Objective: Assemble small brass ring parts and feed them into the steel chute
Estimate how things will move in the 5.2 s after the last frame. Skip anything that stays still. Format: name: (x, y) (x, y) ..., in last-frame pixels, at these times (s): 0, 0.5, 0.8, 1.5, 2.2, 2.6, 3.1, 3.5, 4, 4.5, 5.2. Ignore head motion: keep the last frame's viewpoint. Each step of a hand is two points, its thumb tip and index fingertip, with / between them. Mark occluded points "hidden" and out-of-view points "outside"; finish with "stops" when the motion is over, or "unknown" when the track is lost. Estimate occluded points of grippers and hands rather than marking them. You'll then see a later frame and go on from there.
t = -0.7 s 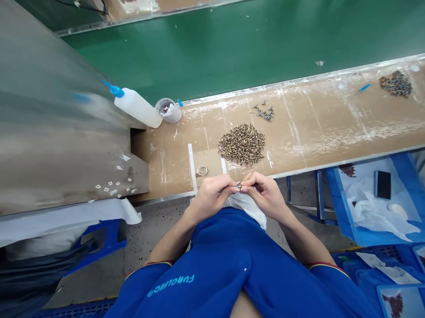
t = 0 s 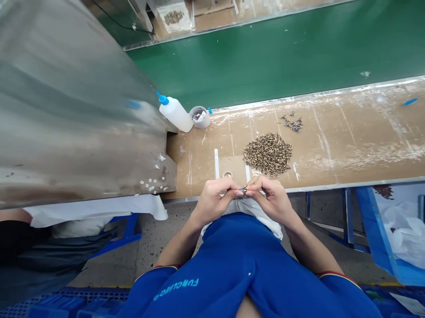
small brass and dark bead assembly: (244, 190) (199, 194) (197, 192) hidden hidden hidden hidden hidden hidden hidden hidden
left hand: (244, 189)/(241, 197) (196, 193)/(198, 202) (197, 193)/(201, 198) unknown
right hand: (245, 189)/(247, 197) (197, 194)/(207, 201) (192, 194)/(202, 199) unknown

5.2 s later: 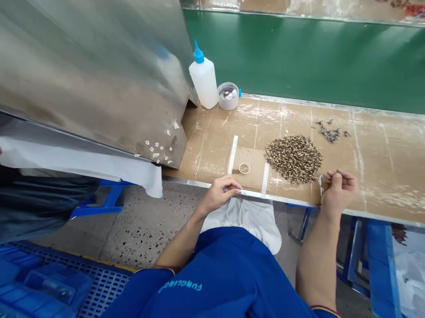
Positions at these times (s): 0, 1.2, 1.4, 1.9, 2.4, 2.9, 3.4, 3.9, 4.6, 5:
thin wooden glue pick: (244, 169) (244, 168) (245, 167) (256, 166) (255, 177) (254, 178) (249, 173) (250, 176) (247, 166) (245, 167)
left hand: (244, 190)/(243, 192) (244, 183)/(243, 184) (244, 181)/(242, 182) (246, 182)/(247, 183) (248, 181)/(249, 185) (248, 181)/(250, 185) (247, 178)/(246, 180) (248, 179)/(247, 180) (241, 177)/(243, 178) (242, 179)/(245, 179)
right hand: (339, 172)/(338, 174) (247, 167)/(243, 169) (248, 165)/(243, 169) (261, 163)/(257, 166) (264, 172)/(261, 174) (262, 172)/(258, 175) (256, 168)/(251, 171) (255, 170)/(249, 172) (249, 167)/(246, 162) (310, 181)/(306, 178)

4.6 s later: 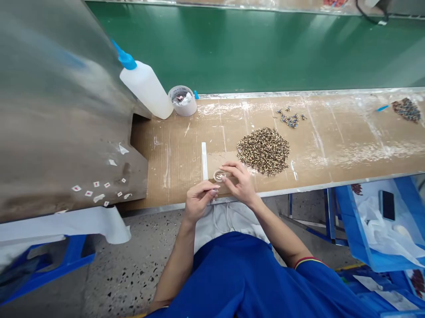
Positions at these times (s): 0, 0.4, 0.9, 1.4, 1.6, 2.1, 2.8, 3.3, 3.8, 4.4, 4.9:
small dark bead part: (218, 188) (221, 190) (222, 191) (223, 190) (223, 190) (229, 190) (228, 191) (226, 194) stops
small brass ring part: hidden hidden hidden hidden (262, 176) (232, 185) (230, 189) (228, 192) (228, 190) (228, 190) (226, 193)
left hand: (217, 190)/(221, 189) (219, 191)/(222, 190) (221, 191)/(224, 191) (222, 191)/(224, 192) (222, 191)/(224, 192) (228, 191)/(227, 197) (228, 192)/(228, 197) (227, 193)/(226, 200) (227, 191)/(227, 198) (226, 191)/(225, 199) (224, 193)/(223, 202)
right hand: (224, 175)/(219, 170) (284, 172)/(280, 170) (270, 177)/(270, 178) (267, 174)/(267, 179) (263, 176)/(262, 180) (231, 185)/(232, 186) (229, 190)/(230, 192) (227, 192)/(231, 196) (229, 190)/(229, 193) (226, 192)/(230, 194) (225, 194)/(230, 197)

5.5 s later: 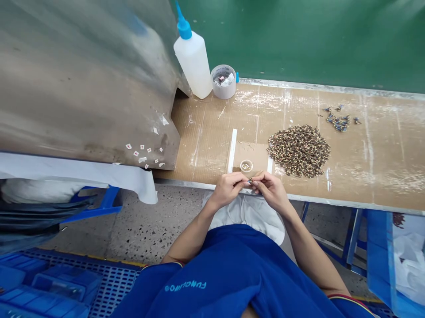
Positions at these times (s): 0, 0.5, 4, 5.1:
left hand: (248, 181)/(248, 188) (247, 184)/(244, 191) (178, 196)/(183, 203) (203, 164)/(207, 170)
right hand: (252, 181)/(252, 183) (248, 186)/(252, 190) (357, 158)/(344, 161) (353, 162)/(346, 166)

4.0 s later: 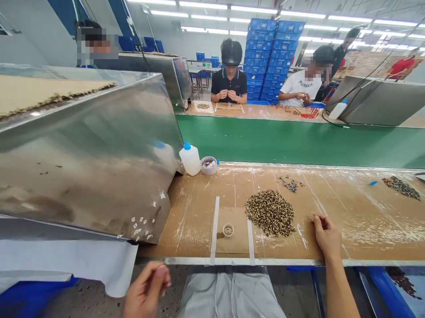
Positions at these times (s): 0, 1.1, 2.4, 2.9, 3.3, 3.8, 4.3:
left hand: (168, 268)/(167, 284) (193, 232)/(196, 239) (196, 247)/(198, 257) (201, 248)/(202, 257) (208, 255)/(210, 256) (224, 249)/(224, 250) (226, 244)/(226, 247)

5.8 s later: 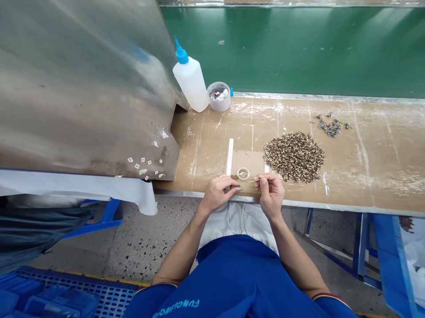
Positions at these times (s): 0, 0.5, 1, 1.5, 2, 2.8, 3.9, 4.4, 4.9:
thin wooden glue pick: (251, 181) (247, 184) (246, 185) (244, 185) (248, 172) (243, 174) stops
small dark bead part: (240, 187) (241, 186) (241, 187) (240, 187) (236, 185) (234, 183) (234, 181) (234, 183) (240, 189)
small brass ring part: hidden hidden hidden hidden hidden hidden (279, 178) (287, 183) (249, 186)
left hand: (242, 187)/(239, 190) (242, 187)/(240, 190) (243, 187)/(241, 189) (242, 187)/(240, 189) (239, 186)/(237, 187) (235, 183)/(235, 184) (233, 181)/(234, 182) (235, 184)/(235, 185) (241, 189)/(236, 193)
right hand: (263, 178)/(258, 179) (253, 181)/(250, 182) (250, 183)/(247, 184) (250, 183)/(246, 184) (255, 170)/(251, 172) (255, 174)/(249, 169) (283, 180)/(279, 184) (287, 182)/(285, 187) (249, 187)/(248, 188)

